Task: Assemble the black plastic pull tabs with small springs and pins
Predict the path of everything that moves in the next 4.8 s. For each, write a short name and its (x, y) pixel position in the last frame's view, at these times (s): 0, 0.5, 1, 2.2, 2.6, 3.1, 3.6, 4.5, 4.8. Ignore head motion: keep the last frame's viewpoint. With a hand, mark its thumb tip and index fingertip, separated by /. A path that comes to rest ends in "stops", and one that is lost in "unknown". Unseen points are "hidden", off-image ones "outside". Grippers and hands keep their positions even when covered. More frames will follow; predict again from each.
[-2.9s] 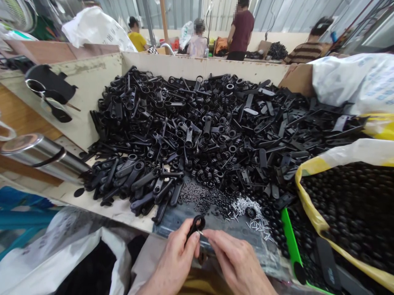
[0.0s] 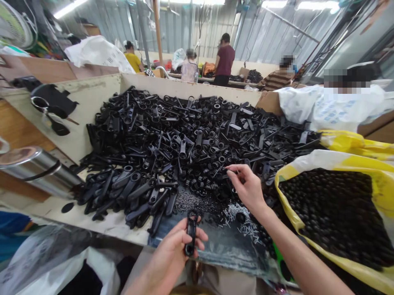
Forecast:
black ring-ended pull tab: (191, 234) (195, 221) (192, 220) (195, 220) (205, 230) (200, 232) (202, 245) (178, 221) (124, 178)
thin metal pin tool: (226, 168) hidden hidden hidden hidden (223, 226) hidden hidden hidden
flat black plastic strip: hidden hidden (205, 229) (197, 227) hidden hidden hidden hidden hidden
left hand: (193, 236)/(200, 221) (201, 223)/(201, 219) (196, 215)/(199, 210) (200, 222)/(199, 214) (211, 233)/(213, 231) (206, 237)/(206, 247) (210, 257)/(207, 227) (173, 227)/(175, 202) (128, 182)/(130, 171)

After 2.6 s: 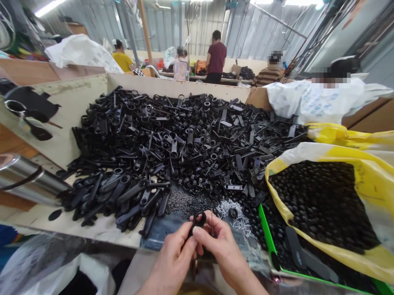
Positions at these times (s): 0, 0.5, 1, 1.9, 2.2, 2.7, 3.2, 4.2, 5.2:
black ring-ended pull tab: (196, 228) (192, 231) (193, 243) (170, 221) (113, 182) stops
thin metal pin tool: hidden (212, 223) hidden hidden hidden (186, 169) (193, 221) (204, 171) (207, 214)
black ring-ended pull tab: hidden hidden hidden hidden hidden (178, 170) (183, 220) hidden (193, 231)
left hand: (200, 231)/(203, 229) (195, 235)/(195, 245) (198, 255)/(196, 226) (162, 228)/(165, 203) (114, 186)/(117, 174) (140, 196)/(143, 189) (184, 202)/(199, 216) (187, 180)/(192, 177) (202, 209)/(208, 206)
right hand: (193, 226)/(193, 228) (192, 231)/(197, 241) (194, 247)/(193, 250) (171, 224)/(171, 213) (177, 172)/(175, 174) (185, 170)/(184, 178) (200, 222)/(198, 227) (207, 178)/(209, 182) (210, 223)/(217, 226)

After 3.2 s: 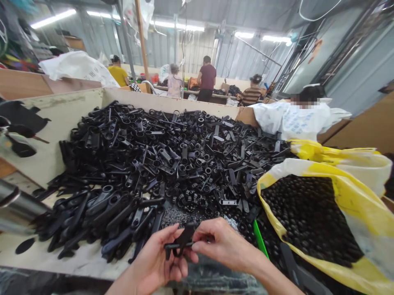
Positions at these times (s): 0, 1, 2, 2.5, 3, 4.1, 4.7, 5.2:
thin metal pin tool: (190, 243) (200, 187) (205, 236) (206, 209) (206, 192) hidden hidden hidden
black ring-ended pull tab: (180, 243) hidden (191, 258) (184, 252) (179, 254) (184, 272) outside (171, 281)
black plastic lever insert: hidden hidden hidden hidden (211, 199) hidden (218, 292) (197, 270)
left hand: (180, 222)/(197, 238) (184, 197)/(189, 194) (200, 231)/(206, 227) (193, 241)/(198, 235) (187, 241)/(192, 232) (195, 272)/(200, 267) outside/(205, 280) (187, 287)/(186, 271)
right hand: (198, 244)/(196, 251) (204, 195)/(206, 199) (208, 246)/(215, 249) (205, 201)/(202, 203) (206, 201)/(202, 198) (206, 265)/(190, 264) (200, 283)/(196, 263) (186, 268)/(175, 262)

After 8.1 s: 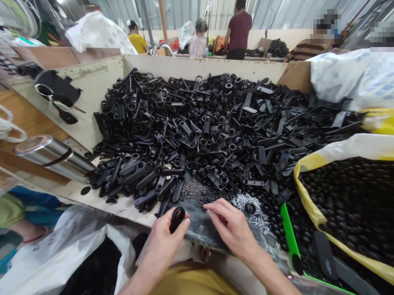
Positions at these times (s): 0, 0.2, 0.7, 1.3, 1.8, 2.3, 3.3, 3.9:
thin metal pin tool: hidden (202, 219) (218, 221) (212, 212) (212, 215) (210, 221) (214, 228) hidden
black ring-ended pull tab: (176, 220) (190, 206) (193, 205) (196, 206) (193, 215) (190, 218) (194, 233) (199, 234)
left hand: (189, 218)/(188, 219) (190, 206)/(193, 206) (189, 206)/(196, 203) (193, 206)/(200, 204) (212, 215)/(206, 220) (207, 216)/(202, 223) (212, 223)/(201, 230) (205, 238)/(200, 219)
right hand: (210, 211)/(201, 210) (211, 212)/(200, 211) (225, 218)/(215, 215) (215, 211)/(213, 218) (214, 213)/(212, 216) (211, 220)/(208, 227) (216, 228)/(210, 228) (212, 229)/(207, 228)

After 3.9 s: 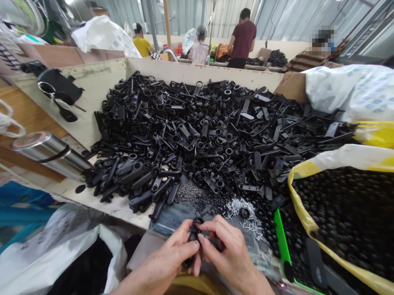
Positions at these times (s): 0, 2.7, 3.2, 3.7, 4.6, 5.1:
black ring-ended pull tab: (193, 238) hidden (189, 203) (186, 203) (189, 205) (203, 222)
flat black plastic strip: hidden hidden (207, 204) (194, 211) (196, 213) hidden
right hand: (205, 233)/(201, 231) (257, 153)/(256, 150) (221, 199)/(219, 205) (203, 212)/(200, 220) (202, 218)/(202, 227) (204, 222)/(206, 219)

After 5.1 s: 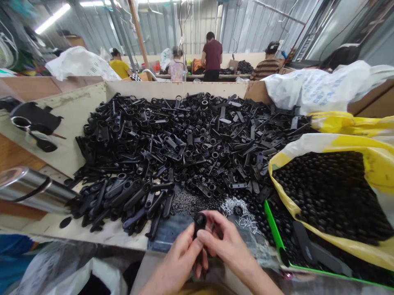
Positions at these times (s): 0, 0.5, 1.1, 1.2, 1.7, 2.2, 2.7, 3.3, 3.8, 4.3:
thin metal pin tool: hidden (211, 224) (207, 227) (206, 228) (208, 229) (179, 216) (157, 206) (137, 217) (128, 214) (155, 233)
black ring-ended pull tab: (199, 229) (197, 233) (196, 239) (196, 239) (195, 242) (105, 190) hidden hidden hidden hidden
left hand: (204, 231)/(210, 228) (202, 241)/(205, 245) (195, 249)/(196, 230) (195, 250)/(198, 231) (193, 252)/(201, 240) (113, 188)/(114, 181) (124, 196)/(129, 186) (106, 207)/(99, 193) (100, 201)/(98, 188) (94, 209)/(91, 193)
right hand: (199, 228)/(202, 225) (195, 232)/(204, 238) (191, 246)/(188, 237) (189, 245)/(188, 236) (190, 240)/(187, 234) (166, 195)/(162, 192) (159, 199)/(149, 200) (130, 223)/(137, 206) (122, 220)/(127, 204) (155, 232)/(152, 204)

